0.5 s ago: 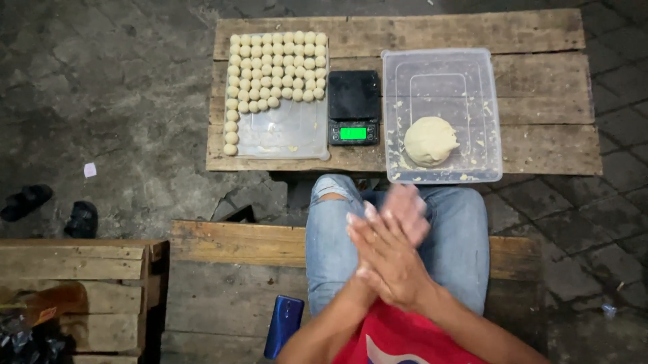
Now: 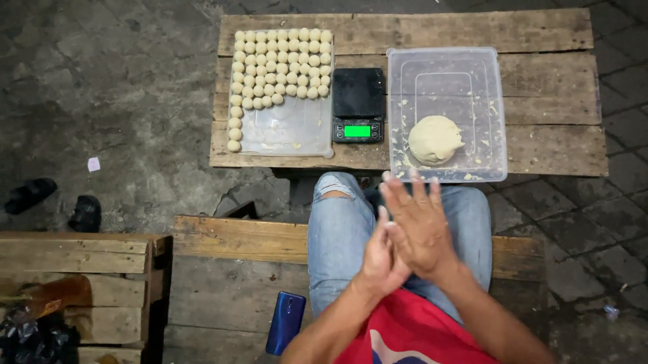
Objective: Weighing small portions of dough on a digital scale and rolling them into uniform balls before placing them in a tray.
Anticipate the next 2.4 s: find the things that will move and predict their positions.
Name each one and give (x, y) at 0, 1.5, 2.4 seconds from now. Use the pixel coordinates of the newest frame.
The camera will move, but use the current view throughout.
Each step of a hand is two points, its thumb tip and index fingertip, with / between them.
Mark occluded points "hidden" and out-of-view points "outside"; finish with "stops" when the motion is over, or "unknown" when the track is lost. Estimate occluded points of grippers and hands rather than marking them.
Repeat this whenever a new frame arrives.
left hand: (358, 203)/(393, 178) (303, 112)/(293, 99) (293, 105)/(289, 96)
right hand: (381, 232)/(375, 195) (423, 212)/(426, 197) (428, 208)/(429, 199)

